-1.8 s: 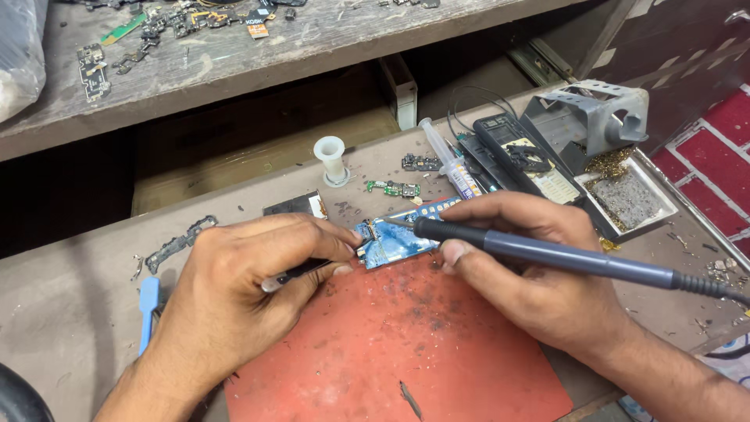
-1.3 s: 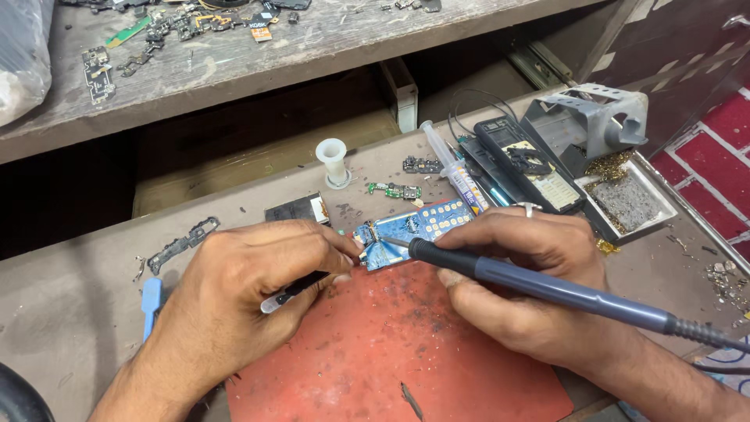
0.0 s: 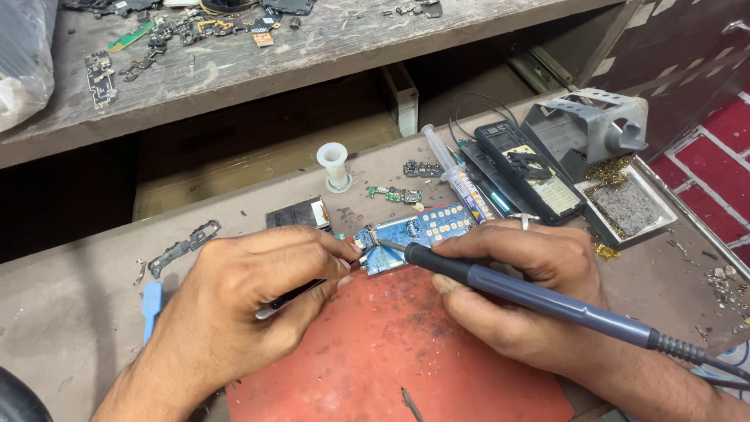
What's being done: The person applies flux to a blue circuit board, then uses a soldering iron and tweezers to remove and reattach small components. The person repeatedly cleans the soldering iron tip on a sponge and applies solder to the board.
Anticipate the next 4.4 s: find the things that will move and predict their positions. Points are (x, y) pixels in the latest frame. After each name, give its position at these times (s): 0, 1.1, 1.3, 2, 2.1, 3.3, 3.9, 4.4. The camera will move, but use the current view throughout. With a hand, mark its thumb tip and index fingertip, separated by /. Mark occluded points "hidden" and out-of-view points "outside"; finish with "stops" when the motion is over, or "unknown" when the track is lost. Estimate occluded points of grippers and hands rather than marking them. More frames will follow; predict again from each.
blue-handled soldering iron: (530, 297) (533, 303) (532, 307) (529, 311) (529, 310) (529, 314) (527, 314) (522, 312)
metal tweezers: (302, 288) (299, 292) (298, 299) (292, 303) stops
left hand: (328, 291)/(342, 269) (324, 296)/(330, 281) (325, 293)/(328, 285) (331, 287)/(325, 284) (329, 288)/(323, 285) (328, 296)/(326, 287) (326, 293)/(318, 290) (331, 292)/(321, 290)

